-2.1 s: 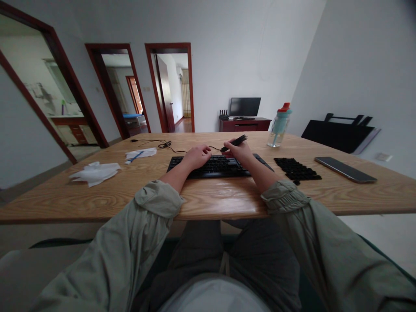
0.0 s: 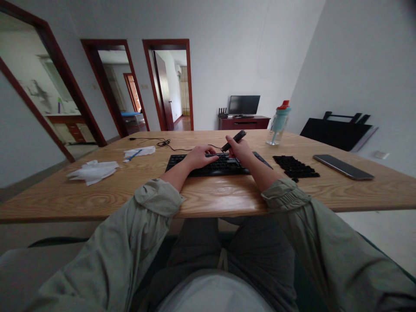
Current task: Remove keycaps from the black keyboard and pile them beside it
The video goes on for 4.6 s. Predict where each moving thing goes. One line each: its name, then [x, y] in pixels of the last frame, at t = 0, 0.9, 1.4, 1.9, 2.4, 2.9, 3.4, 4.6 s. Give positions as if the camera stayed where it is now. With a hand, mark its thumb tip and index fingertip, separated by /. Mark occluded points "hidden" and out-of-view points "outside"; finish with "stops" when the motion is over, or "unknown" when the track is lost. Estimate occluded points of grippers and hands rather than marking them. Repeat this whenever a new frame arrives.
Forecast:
left hand: [218, 157]/[216, 155] [219, 147]/[217, 151] [220, 150]/[219, 147] [218, 149]/[217, 145] [216, 153]/[216, 145] [210, 152]/[212, 146] [209, 156]/[212, 156] [213, 156]/[214, 158]
right hand: [225, 136]/[230, 148] [220, 142]/[220, 149] [224, 138]/[224, 145] [219, 143]/[221, 144] [226, 138]/[221, 142] [226, 138]/[222, 144] [228, 141]/[226, 147] [227, 141]/[226, 147]

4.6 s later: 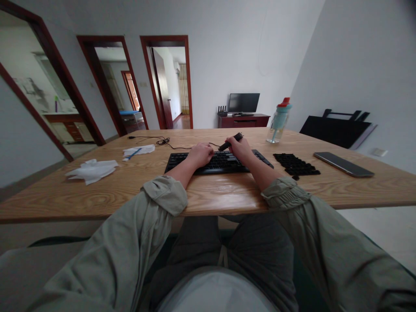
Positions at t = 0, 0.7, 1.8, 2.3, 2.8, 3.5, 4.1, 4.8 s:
black handheld prying tool: [231, 142] [231, 146] [226, 140] [223, 138] [222, 137] [221, 138] [217, 140] [205, 131]
left hand: [213, 155]/[214, 156] [212, 155]/[212, 156] [221, 149]/[223, 147] [222, 148]/[220, 145] [220, 147]/[216, 144] [219, 145]/[214, 142] [215, 145]/[212, 142] [210, 137]/[208, 136]
right hand: [228, 139]/[226, 145] [225, 147]/[224, 148] [224, 151]/[223, 149] [216, 153]/[215, 152] [217, 152]/[217, 152] [215, 152]/[216, 152] [218, 156]/[213, 156] [216, 156]/[211, 152]

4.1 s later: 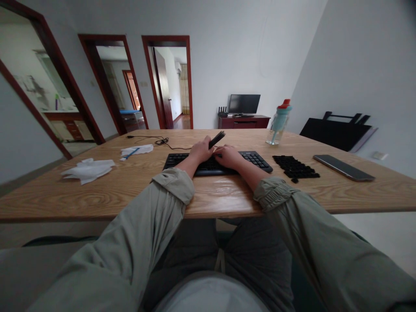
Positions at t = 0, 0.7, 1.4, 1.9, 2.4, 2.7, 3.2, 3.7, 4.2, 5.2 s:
black handheld prying tool: [216, 140] [204, 132] [177, 123] [185, 126] [185, 126] [186, 126] [197, 132] [203, 135] [209, 142] [209, 141]
small black keycap: hidden hidden [237, 153] [307, 177] [301, 178] [297, 179] hidden hidden hidden hidden
left hand: [214, 146]/[211, 143] [209, 138]/[207, 136] [186, 128]/[184, 125] [191, 133]/[188, 132] [191, 133]/[187, 133] [191, 133]/[187, 134] [203, 137]/[199, 139] [209, 140]/[207, 140] [207, 149]/[204, 148] [200, 147]/[202, 141]
right hand: [217, 157]/[211, 157] [215, 157]/[209, 153] [241, 154]/[235, 152] [308, 179]/[306, 176] [305, 179]/[302, 179] [299, 180]/[300, 179] unknown

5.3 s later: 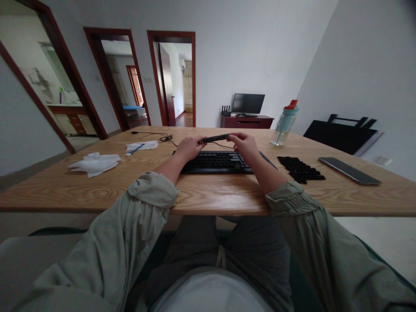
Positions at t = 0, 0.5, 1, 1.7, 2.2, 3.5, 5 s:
black handheld prying tool: [215, 139] [211, 144] [212, 146] [208, 143] [208, 144] [211, 145] [225, 142]
left hand: [206, 144]/[207, 139] [210, 147]/[206, 145] [209, 149]/[208, 146] [214, 145]/[207, 147] [213, 147]/[209, 147] [212, 149]/[208, 146] [212, 155]/[214, 154]
right hand: [229, 135]/[228, 136] [219, 145]/[219, 145] [219, 147]/[220, 147] [218, 143]/[214, 145] [217, 145]/[212, 148] [213, 152]/[211, 145] [227, 138]/[228, 136]

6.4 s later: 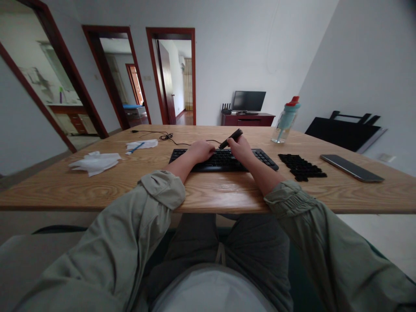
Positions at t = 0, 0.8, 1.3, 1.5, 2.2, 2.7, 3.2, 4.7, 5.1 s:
black handheld prying tool: [231, 140] [229, 141] [232, 142] [230, 138] [218, 135] [225, 134] [230, 137] [229, 139] [227, 139]
left hand: [213, 152]/[214, 153] [214, 152]/[212, 154] [216, 152]/[215, 152] [222, 148]/[220, 142] [220, 143]/[214, 141] [221, 142]/[218, 141] [215, 148]/[216, 142] [219, 148]/[221, 144] [217, 152]/[217, 148]
right hand: [228, 139]/[229, 143] [225, 144]/[226, 146] [230, 147]/[226, 142] [229, 145]/[223, 140] [222, 150]/[219, 150] [220, 141]/[220, 141] [227, 133]/[228, 140] [224, 136]/[225, 141] [221, 143]/[221, 144]

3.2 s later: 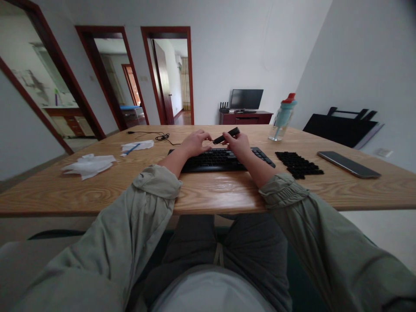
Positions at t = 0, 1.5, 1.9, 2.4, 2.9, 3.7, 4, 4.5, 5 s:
left hand: [211, 148]/[212, 142] [215, 147]/[217, 144] [213, 151]/[213, 147] [215, 148]/[213, 146] [210, 151]/[210, 151] [212, 151]/[211, 152] [212, 153]/[212, 154] [223, 146]/[223, 142] [221, 144]/[217, 141]
right hand: [223, 132]/[224, 139] [220, 135]/[221, 140] [217, 142]/[217, 143] [222, 137]/[221, 139] [218, 142]/[219, 145] [220, 143]/[221, 144] [222, 145]/[224, 141] [224, 143]/[223, 140] [216, 151]/[217, 151]

